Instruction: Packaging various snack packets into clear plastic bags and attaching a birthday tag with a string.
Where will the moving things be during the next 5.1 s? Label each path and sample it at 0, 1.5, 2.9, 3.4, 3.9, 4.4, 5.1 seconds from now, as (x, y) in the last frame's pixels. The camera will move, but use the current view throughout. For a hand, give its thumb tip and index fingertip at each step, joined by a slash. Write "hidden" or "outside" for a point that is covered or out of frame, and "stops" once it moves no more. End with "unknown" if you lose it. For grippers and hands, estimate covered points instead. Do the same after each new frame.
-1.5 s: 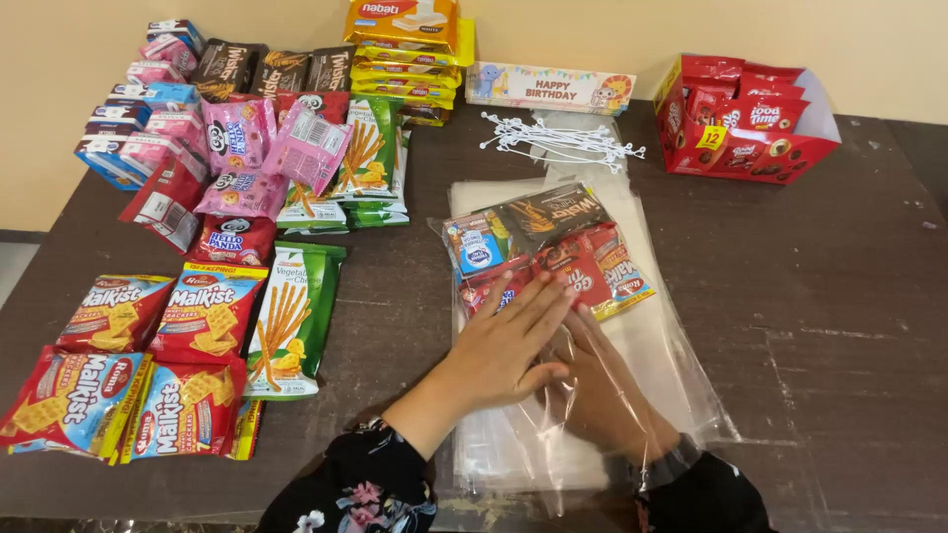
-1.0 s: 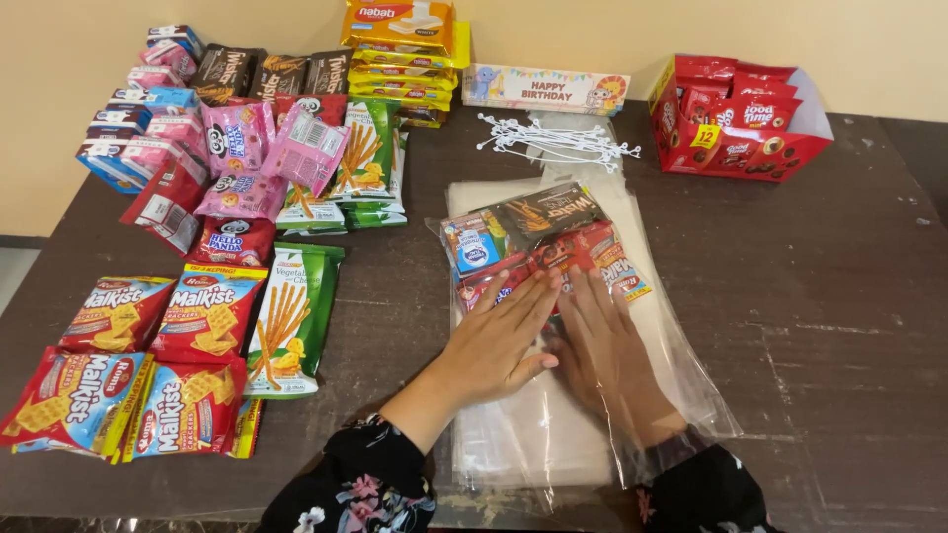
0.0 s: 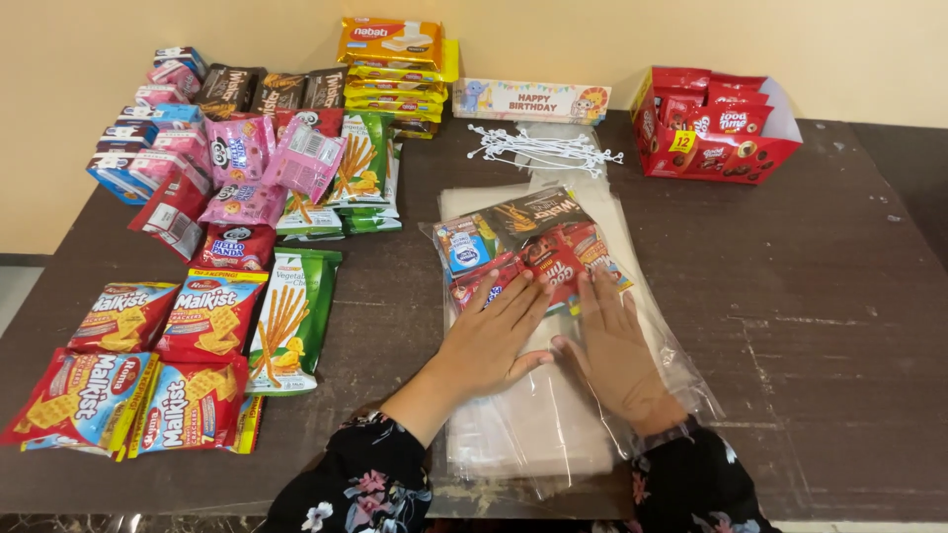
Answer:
clear plastic bag filled with snacks: (551, 308) (560, 314) (531, 337) (536, 337) (533, 339) (539, 335) (539, 325)
left hand: (555, 362)/(555, 291) (482, 354)/(476, 357) (521, 368)/(524, 321) (519, 384)/(528, 326) (429, 348)/(426, 344) (433, 351)/(436, 357) (438, 344)/(420, 334)
right hand: (552, 341)/(582, 277) (649, 291)/(641, 291) (638, 360)/(630, 360) (637, 356)/(632, 357) (632, 351)/(627, 353) (636, 343)/(634, 351) (644, 337)/(656, 318)

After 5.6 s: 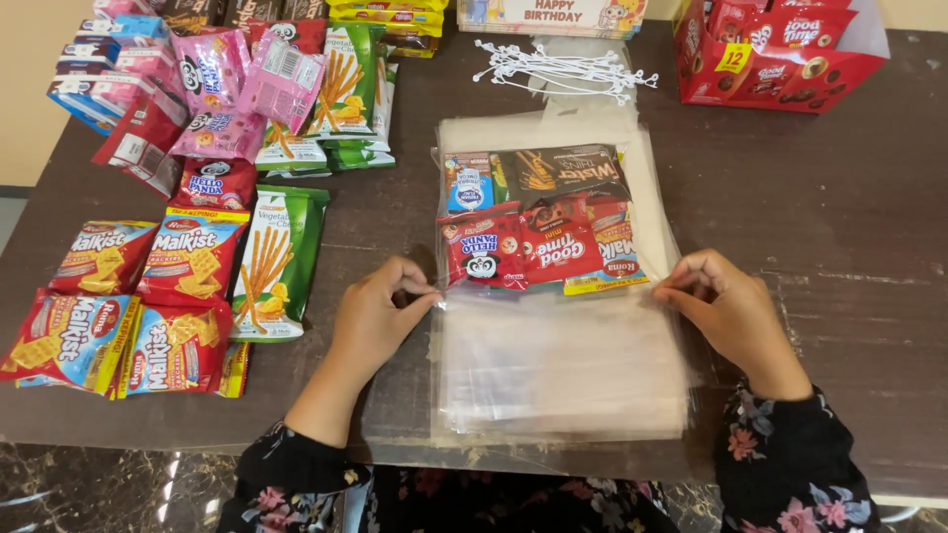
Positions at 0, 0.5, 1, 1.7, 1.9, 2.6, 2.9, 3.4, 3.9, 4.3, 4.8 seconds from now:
clear plastic bag filled with snacks: (545, 271) (543, 272) (540, 272) (541, 251) (540, 246) (542, 230) (544, 226) (544, 221) stops
left hand: (438, 299)/(417, 286) (430, 298)/(426, 297) (439, 319)/(443, 303) (423, 282)/(434, 273) (427, 275)/(435, 279) (438, 232)/(421, 206) (444, 210)/(427, 197) (444, 245)/(445, 210) (455, 262)/(444, 224) (453, 260)/(446, 245) (443, 258)/(426, 249)
right hand: (660, 295)/(675, 288) (669, 298)/(653, 300) (652, 317)/(644, 301) (655, 289)/(643, 273) (660, 285)/(653, 268) (677, 240)/(701, 222) (658, 216)/(684, 189) (682, 260)/(688, 225) (685, 260)/(698, 223) (688, 245)/(697, 237) (689, 246)/(704, 225)

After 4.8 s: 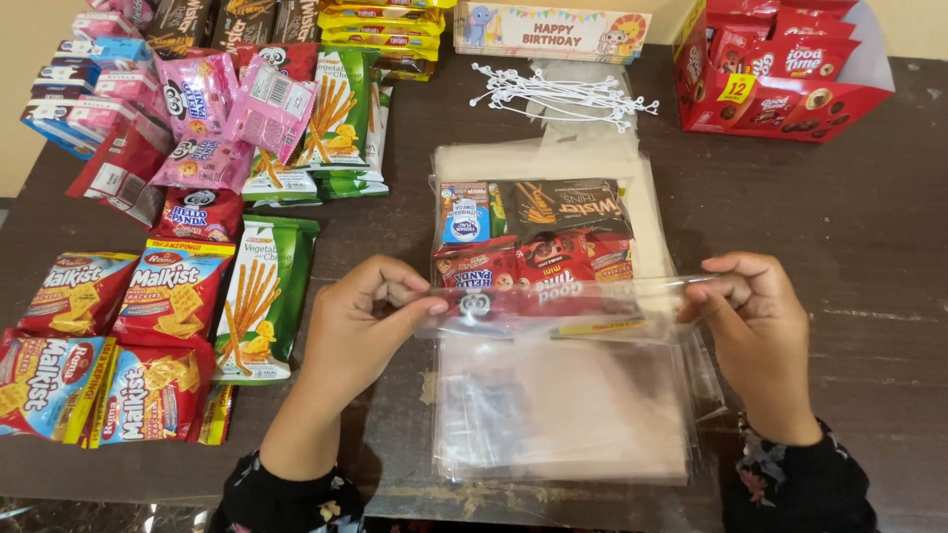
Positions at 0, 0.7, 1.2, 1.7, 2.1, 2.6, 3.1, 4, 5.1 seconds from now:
left hand: (440, 304)/(421, 295) (453, 330)/(458, 275) (444, 325)/(458, 296) (442, 338)/(442, 334) (435, 313)/(443, 313) (438, 326)/(432, 322) (482, 344)/(476, 310) (505, 341)/(517, 343) (428, 335)/(450, 330)
right hand: (696, 289)/(711, 268) (694, 277)/(686, 280) (683, 325)/(677, 292) (685, 315)/(671, 314) (683, 312)/(667, 311) (663, 354)/(653, 333) (672, 350)/(655, 340) (584, 350)/(568, 339) (602, 330)/(594, 326)

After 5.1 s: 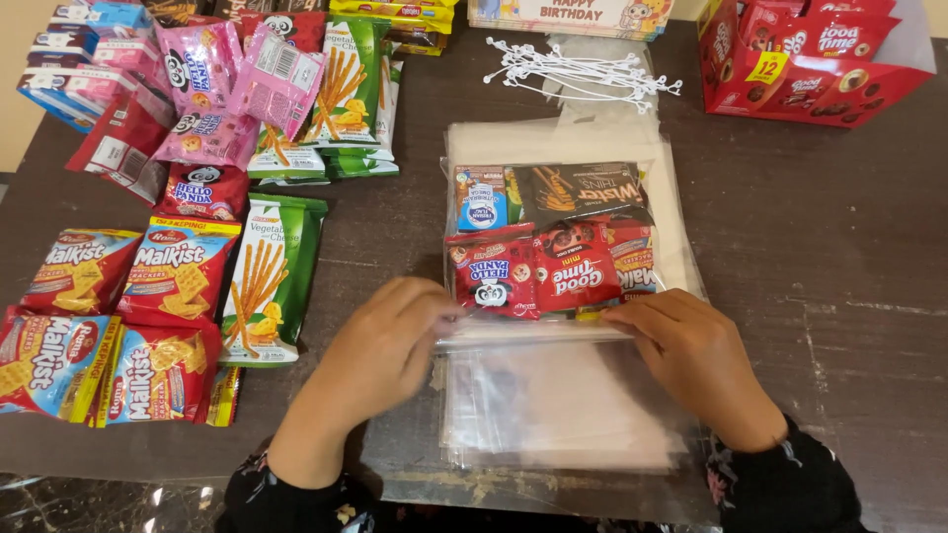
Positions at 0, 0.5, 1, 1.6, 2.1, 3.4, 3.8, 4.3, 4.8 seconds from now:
left hand: (438, 323)/(460, 318) (449, 345)/(472, 324) (438, 332)/(475, 314) (445, 337)/(447, 327) (441, 338)/(442, 330) (566, 319)/(562, 322) (568, 317)/(565, 320) (545, 317)/(561, 322) (553, 320)/(563, 321)
right hand: (617, 320)/(609, 315) (674, 337)/(635, 317) (696, 320)/(664, 313) (697, 319)/(675, 312) (687, 320)/(683, 309) (622, 331)/(619, 307) (652, 319)/(647, 315) (689, 319)/(679, 314) (718, 305)/(706, 292)

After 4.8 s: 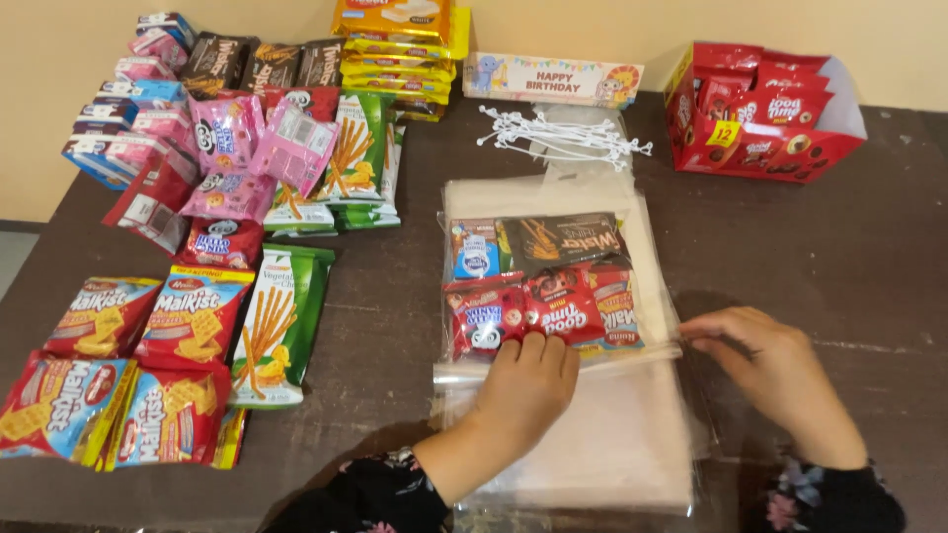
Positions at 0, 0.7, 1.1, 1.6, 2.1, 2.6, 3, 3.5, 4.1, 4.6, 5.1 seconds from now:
Happy Birthday paper tag: (552, 80) (544, 84) (555, 83) (547, 78) (585, 45) (608, 134) (593, 204) (604, 206) (600, 215) (615, 215) (599, 216)
left hand: (547, 360)/(556, 361) (575, 347)/(563, 367) (581, 370)/(561, 382) (584, 373)/(560, 380) (568, 357)/(558, 378) (549, 374)/(557, 376) (571, 379)/(566, 376) (556, 375)/(565, 380) (544, 332)/(523, 289) (551, 339)/(551, 325) (551, 339)/(550, 330)
right hand: (697, 345)/(686, 333) (622, 104)/(619, 69) (642, 72)/(636, 77) (645, 63)/(634, 66) (705, 53)/(700, 51) (662, 255)/(656, 227) (575, 326)/(569, 305) (581, 327)/(580, 308) (568, 341)/(564, 323) (572, 338)/(569, 320) (562, 346)/(564, 326)

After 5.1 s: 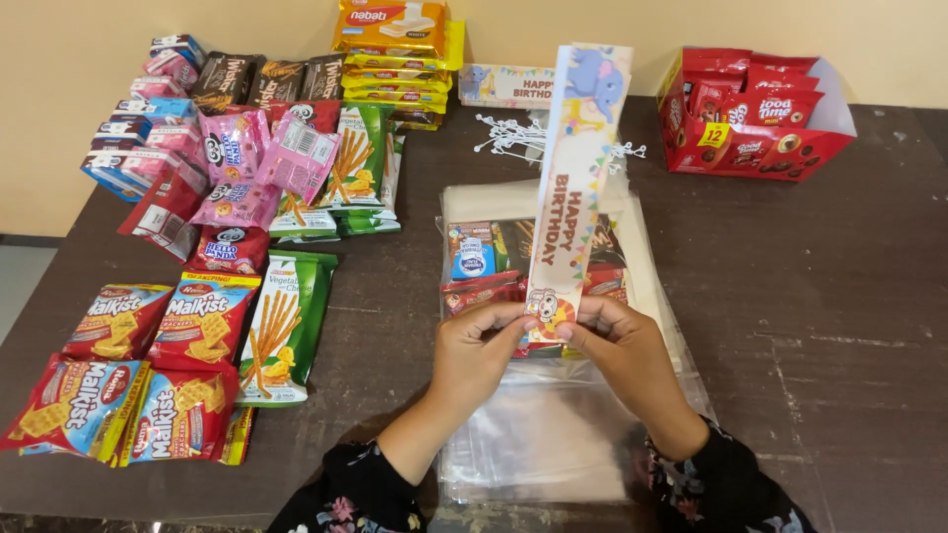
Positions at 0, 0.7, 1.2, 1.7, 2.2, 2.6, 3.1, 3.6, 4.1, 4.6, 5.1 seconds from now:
Happy Birthday paper tag: (576, 198) (578, 222) (560, 248) (549, 266) (565, 295) (565, 302) (551, 324) (551, 347) (558, 370) (557, 389) (554, 408)
left hand: (538, 321)/(537, 312) (537, 319)/(537, 327) (533, 321)/(535, 328) (531, 317)/(531, 328) (539, 323)/(537, 323) (541, 329)/(533, 333) (535, 322)/(528, 333) (537, 324)/(528, 336) stops
right hand: (550, 328)/(551, 310) (565, 323)/(564, 318) (553, 326)/(553, 323) (555, 340)/(556, 337) (562, 331)/(565, 342) (563, 321)/(561, 322) (566, 323)/(560, 316) (560, 332)/(560, 334) (562, 327)/(564, 332) (564, 325)/(568, 332) (556, 329)/(559, 328)

